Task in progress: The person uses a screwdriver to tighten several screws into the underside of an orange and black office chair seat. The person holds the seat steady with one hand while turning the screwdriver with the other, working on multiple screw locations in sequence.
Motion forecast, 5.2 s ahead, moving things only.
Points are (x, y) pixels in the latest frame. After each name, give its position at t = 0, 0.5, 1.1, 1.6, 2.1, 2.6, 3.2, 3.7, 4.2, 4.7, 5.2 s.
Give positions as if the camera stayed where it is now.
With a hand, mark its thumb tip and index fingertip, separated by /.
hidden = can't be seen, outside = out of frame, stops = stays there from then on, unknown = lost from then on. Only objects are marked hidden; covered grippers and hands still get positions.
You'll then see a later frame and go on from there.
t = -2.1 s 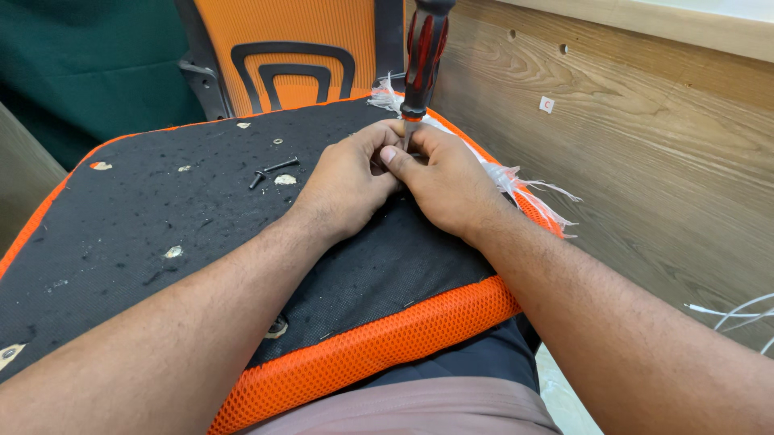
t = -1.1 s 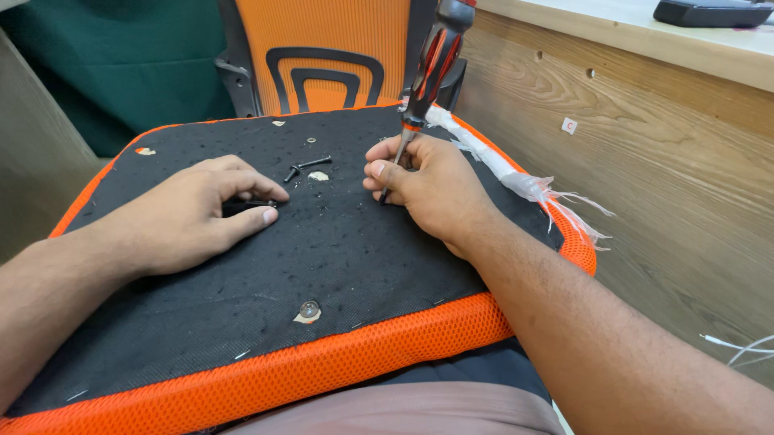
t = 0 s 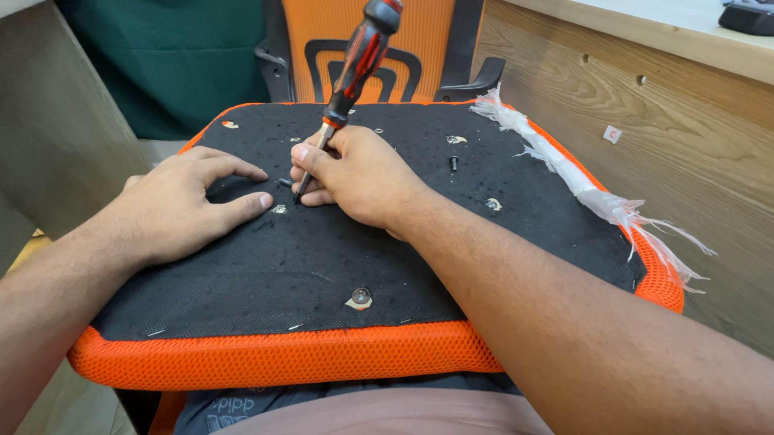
red and black screwdriver: (346, 92) (322, 86) (302, 78) (276, 82) (269, 85) (273, 81) (292, 90) (298, 89) (311, 90) (320, 88) (346, 87)
left hand: (266, 207)/(257, 177) (286, 206)/(271, 207) (296, 203)/(280, 209) (277, 179)/(293, 181) (281, 185)/(278, 178) (286, 182)/(288, 175) (291, 182)/(286, 176) (297, 190)/(290, 175) (296, 187)/(292, 176) (286, 210)/(275, 203) (287, 213)/(266, 212)
right hand: (298, 148)/(297, 168) (276, 145)/(285, 166) (274, 149)/(276, 162) (266, 152)/(256, 136) (256, 161)/(240, 141) (269, 158)/(259, 144) (273, 151)/(260, 137) (271, 153)/(264, 138) (274, 153)/(272, 143) (272, 147)/(278, 167) (292, 136)/(293, 165)

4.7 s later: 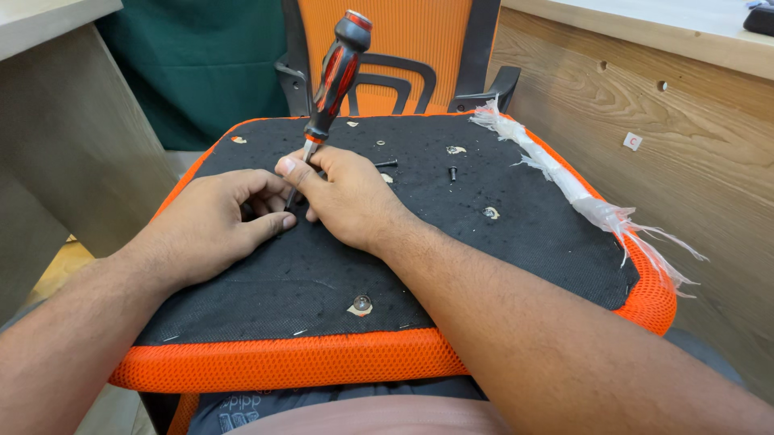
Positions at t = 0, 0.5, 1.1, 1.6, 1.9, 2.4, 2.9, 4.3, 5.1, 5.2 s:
red and black screwdriver: (327, 106) (352, 105) (316, 105) (299, 107) (291, 106) (280, 98) (273, 116) (273, 100) (285, 102) (278, 100)
left hand: (293, 222)/(284, 215) (295, 225)/(275, 224) (296, 219)/(270, 230) (294, 218)/(278, 223) (295, 217)/(284, 221) (297, 210)/(289, 207) (287, 188)/(297, 185) (293, 198)/(287, 166) (295, 198)/(287, 165) (293, 189)/(294, 148)
right hand: (280, 163)/(286, 181) (300, 152)/(301, 180) (283, 167)/(291, 186) (273, 169)/(281, 186) (268, 177)/(270, 158) (276, 171)/(284, 169) (278, 178)/(281, 171) (280, 169)/(279, 167) (285, 174)/(286, 179) (285, 172)/(286, 176)

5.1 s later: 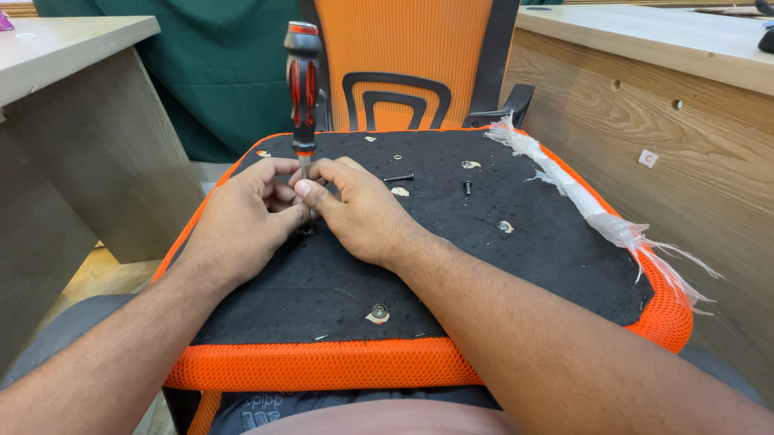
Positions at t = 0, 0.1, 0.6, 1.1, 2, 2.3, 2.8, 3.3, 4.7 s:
red and black screwdriver: (304, 118) (297, 117) (303, 116) (309, 114) (331, 141) (342, 151) (355, 147) (362, 126) (350, 109)
left hand: (310, 210)/(304, 178) (309, 201)/(310, 162) (313, 200)/(317, 171) (307, 202)/(312, 169) (312, 205)/(307, 190) (308, 192)/(309, 209) (314, 208)/(319, 184) (310, 228)/(308, 221) (300, 231)/(295, 212)
right hand: (302, 187)/(302, 191) (302, 185)/(303, 188) (302, 185)/(302, 190) (305, 183)/(302, 189) (296, 185)/(297, 192) (298, 176)/(315, 210) (324, 169)/(320, 189) (329, 168)/(329, 182) (318, 171)/(332, 179)

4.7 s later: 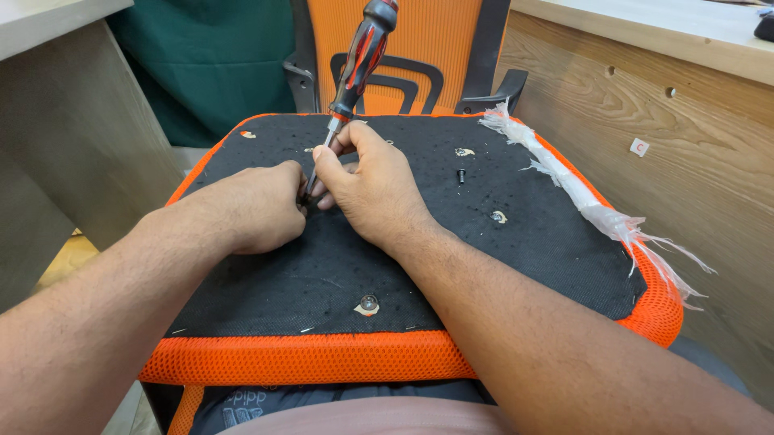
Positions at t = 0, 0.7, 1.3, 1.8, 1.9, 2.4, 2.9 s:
red and black screwdriver: (350, 87) (354, 89) (355, 86) (363, 88) (365, 87) (413, 71) (392, 90)
left hand: (296, 215)/(291, 196) (283, 223)/(290, 208) (290, 227)/(287, 198) (288, 215)/(292, 194) (286, 217)/(294, 196) (317, 216)/(328, 201) (357, 221)/(357, 206)
right hand: (315, 152)/(330, 161) (319, 152)/(331, 158) (320, 151)/(332, 160) (324, 148)/(334, 155) (325, 147)/(334, 154) (374, 121)/(384, 131) (375, 150)/(376, 154)

